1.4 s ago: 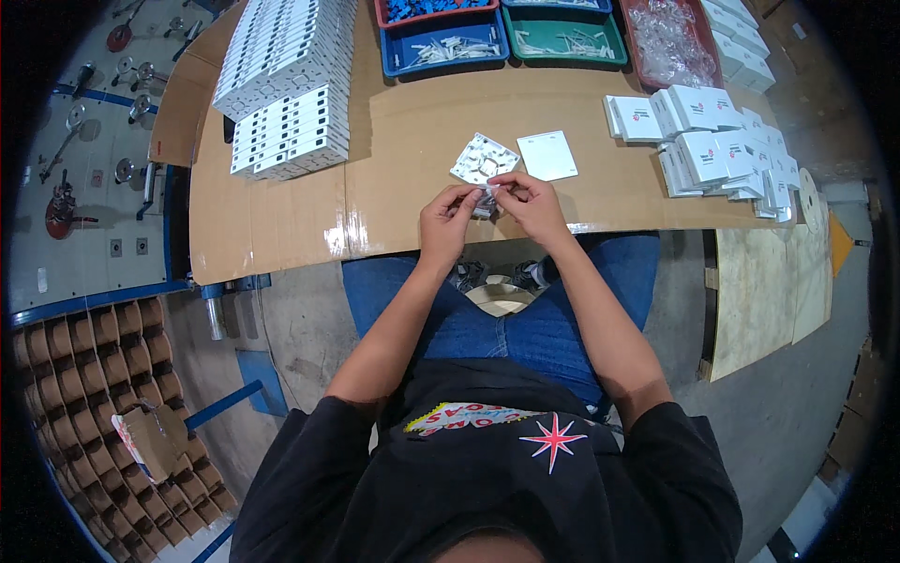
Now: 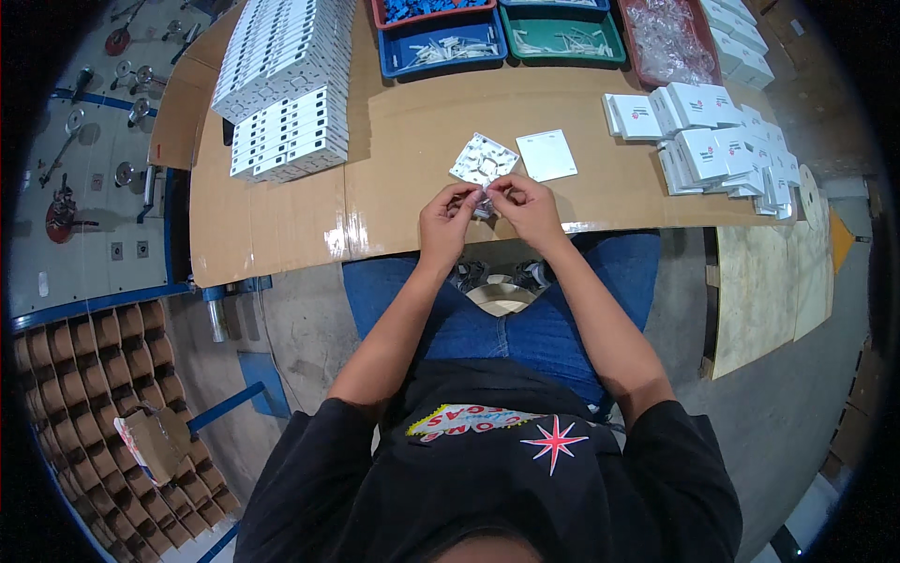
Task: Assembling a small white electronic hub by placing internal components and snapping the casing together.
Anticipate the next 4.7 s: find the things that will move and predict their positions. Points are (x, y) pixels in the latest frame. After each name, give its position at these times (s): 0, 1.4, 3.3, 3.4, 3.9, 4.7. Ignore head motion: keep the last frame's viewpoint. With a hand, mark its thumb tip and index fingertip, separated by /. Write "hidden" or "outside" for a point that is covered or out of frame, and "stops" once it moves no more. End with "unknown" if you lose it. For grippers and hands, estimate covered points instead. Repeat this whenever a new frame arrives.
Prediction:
clear plastic insert: (484, 203) (485, 205) (477, 173) (479, 171) (486, 172) (489, 168)
left hand: (476, 196)/(478, 187) (479, 196)/(478, 191) (468, 191)/(461, 178) (468, 193)/(462, 177) (495, 199)/(482, 173) (498, 200)/(482, 177)
right hand: (490, 196)/(490, 192) (490, 198)/(489, 194) (504, 167)/(496, 160) (500, 166)/(493, 160) (502, 163)/(494, 157) (508, 162)/(504, 156)

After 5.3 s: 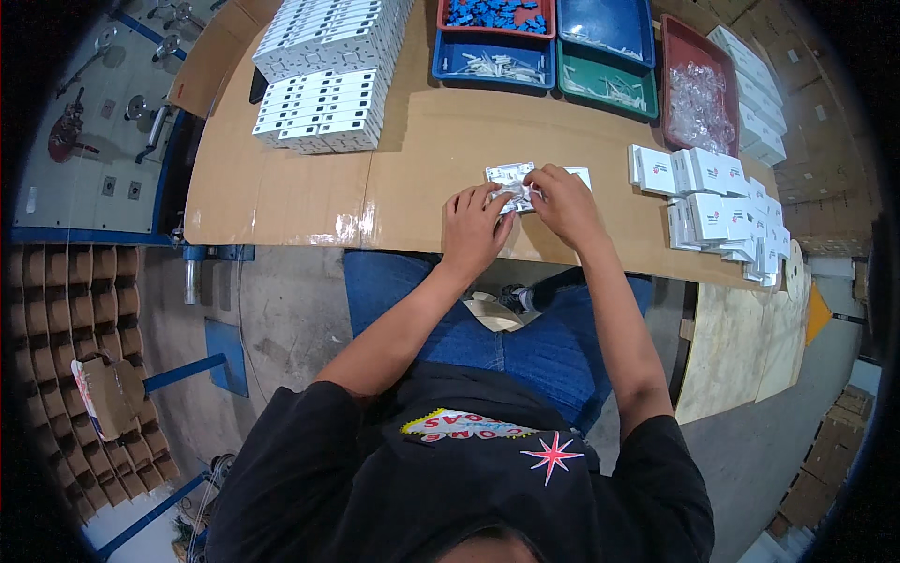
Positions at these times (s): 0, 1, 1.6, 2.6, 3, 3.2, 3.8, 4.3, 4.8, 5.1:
small blue connector: hidden hidden hidden hidden hidden hidden hidden hidden (525, 14) (539, 37)
left hand: (511, 218)/(507, 195) (510, 216)/(504, 192) (510, 220)/(502, 197) (507, 225)/(497, 166) (515, 223)/(490, 158) stops
right hand: (534, 196)/(529, 188) (533, 199)/(525, 191) (533, 198)/(529, 198) (533, 205)/(531, 202) (541, 180)/(540, 177) (551, 120)/(549, 117) (533, 13)/(523, 4) (522, 17)/(515, 12) (522, 19)/(526, 15) (546, 45)/(543, 44)

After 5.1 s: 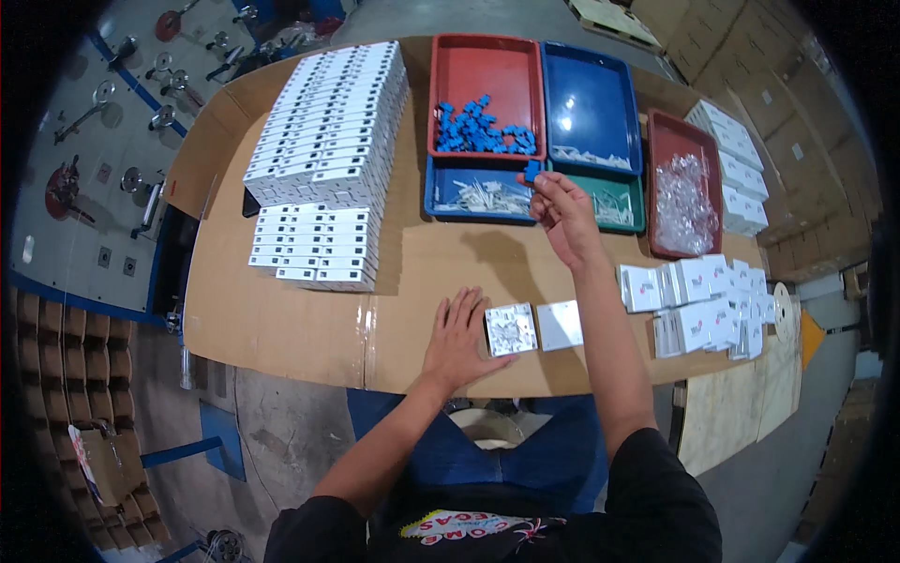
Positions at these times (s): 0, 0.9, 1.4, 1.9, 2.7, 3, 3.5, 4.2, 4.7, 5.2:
white casing lid with logo: (560, 325) (560, 325) (560, 325) (560, 325) (560, 325) (560, 325) (560, 325) (560, 325) (560, 321) (581, 340)
small blue connector: (533, 170) (570, 263) (538, 290) (501, 306) (496, 311) (496, 311) (496, 311) (494, 309) (494, 309) (486, 302)
right hand: (540, 180)/(536, 178) (576, 281)/(573, 244) (547, 297)/(542, 280) (505, 316)/(503, 289) (503, 321)/(499, 296) (501, 322)/(498, 296) (502, 322)/(497, 297) (493, 332)/(494, 305) (568, 320)/(588, 317) (595, 325)/(581, 313)

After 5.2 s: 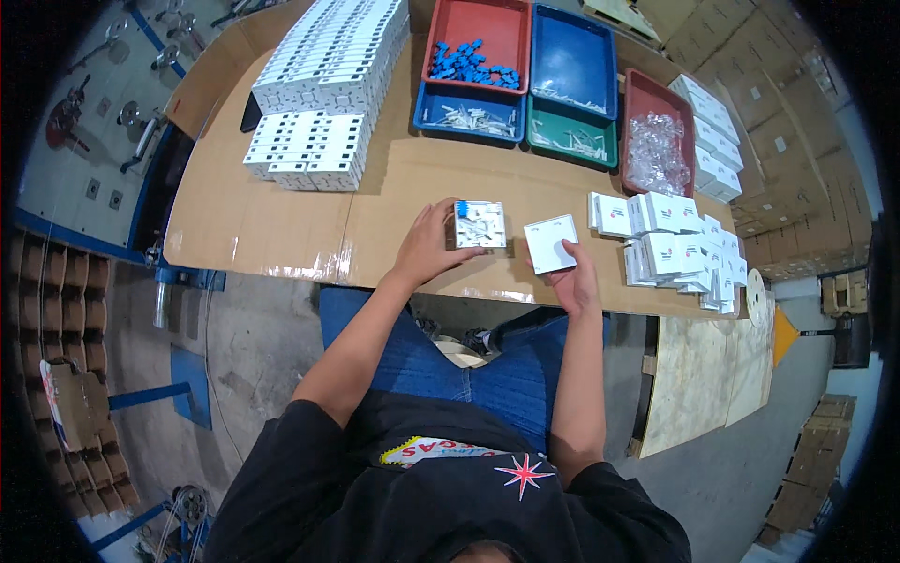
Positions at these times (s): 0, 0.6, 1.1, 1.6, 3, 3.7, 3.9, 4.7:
white square casing base: (480, 224) (470, 237) (476, 243) (470, 254) (482, 230) (465, 243) (456, 250) (464, 254)
white casing lid with logo: (551, 243) (558, 271) (512, 261) (482, 264) (512, 240) (530, 249) (529, 261) (552, 250)
clear plastic insert: (480, 227) (471, 242) (479, 250) hidden hidden hidden hidden hidden
small blue connector: (461, 208) (446, 220) (462, 231) (471, 234) hidden hidden hidden hidden
left hand: (481, 251)/(458, 202) (460, 242)/(459, 215) (439, 227)/(468, 203) (448, 230)/(485, 219) (456, 250)/(451, 226) (449, 279)/(455, 237) (448, 295)/(454, 240) (472, 305)/(484, 246)
right hand: (566, 239)/(552, 231) (579, 266)/(551, 213) (492, 265)/(534, 212) (476, 272)/(505, 223) (479, 281)/(487, 266) (473, 293)/(498, 273) (472, 299)/(498, 272) (489, 286)/(522, 271)

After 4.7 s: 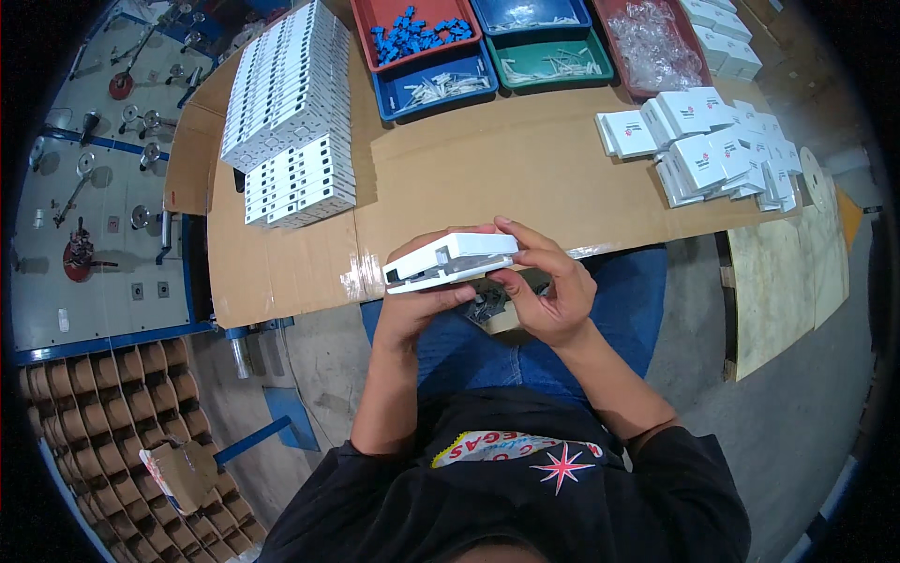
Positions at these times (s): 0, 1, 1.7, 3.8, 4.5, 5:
white square casing base: (450, 251) (449, 275) (445, 200) (466, 228) stops
white casing lid with logo: (450, 277) (452, 296) (459, 232) (481, 241) stops
left hand: (476, 300)/(472, 231) (470, 310)/(475, 252) (473, 256)/(465, 232) (434, 245)/(471, 206) (425, 242)/(464, 202) (433, 243)/(464, 200)
right hand: (489, 275)/(517, 250) (490, 283)/(503, 240) (492, 243)/(486, 219) (479, 279)/(492, 210) stops

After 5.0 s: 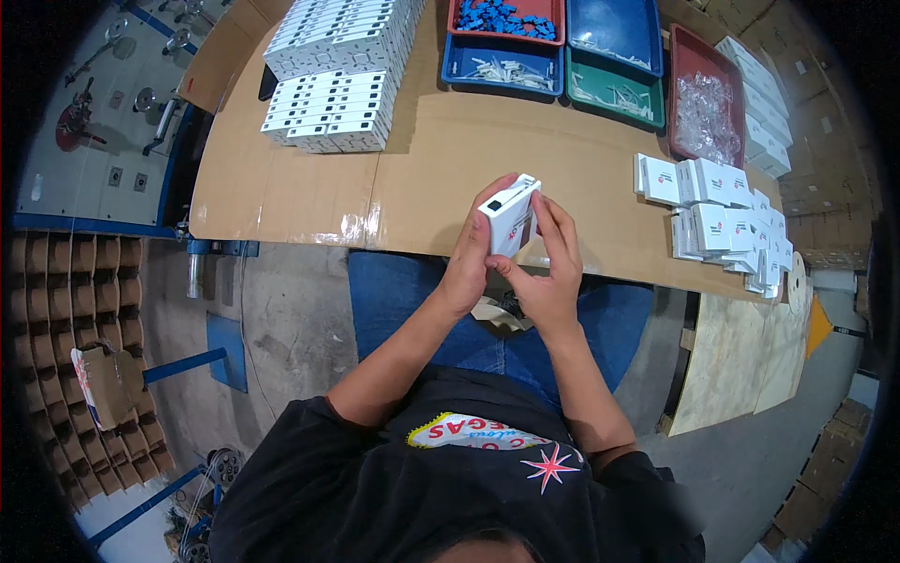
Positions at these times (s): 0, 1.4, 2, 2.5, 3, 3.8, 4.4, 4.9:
white square casing base: (503, 201) (480, 247) (513, 245) (523, 249) (523, 246) (528, 254) stops
white casing lid with logo: (516, 222) (475, 266) (514, 263) (525, 270) (522, 263) (525, 270) stops
left hand: (479, 208)/(511, 180) (506, 282)/(525, 234) (506, 275)/(533, 225) (504, 268)/(532, 227) (507, 272)/(504, 220) (509, 281)/(514, 237) stops
right hand: (492, 258)/(535, 195) (515, 272)/(518, 244) (532, 261)/(535, 230) (534, 250)/(550, 206) (531, 273)/(545, 234) (536, 276)/(548, 239) stops

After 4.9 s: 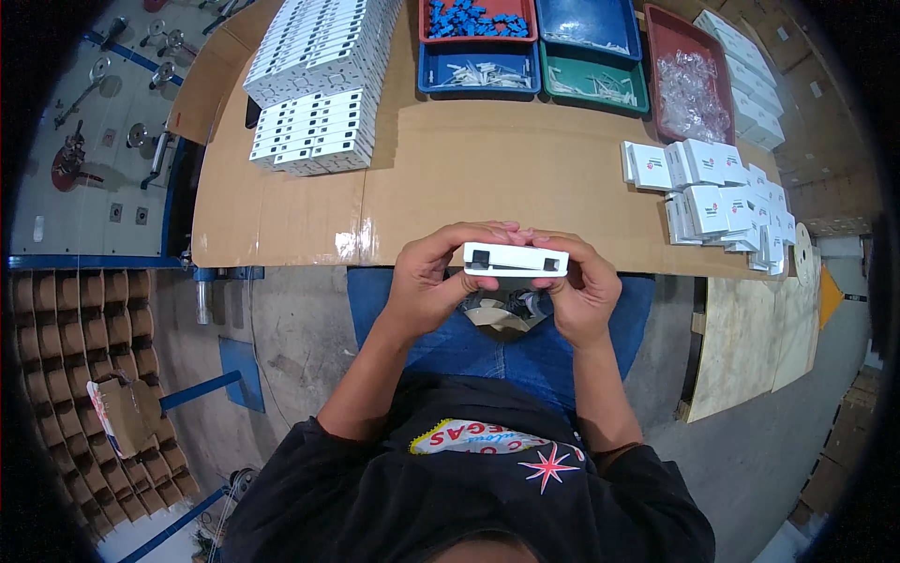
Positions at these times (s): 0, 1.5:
left hand: (499, 287)/(499, 242) (491, 269)/(490, 234)

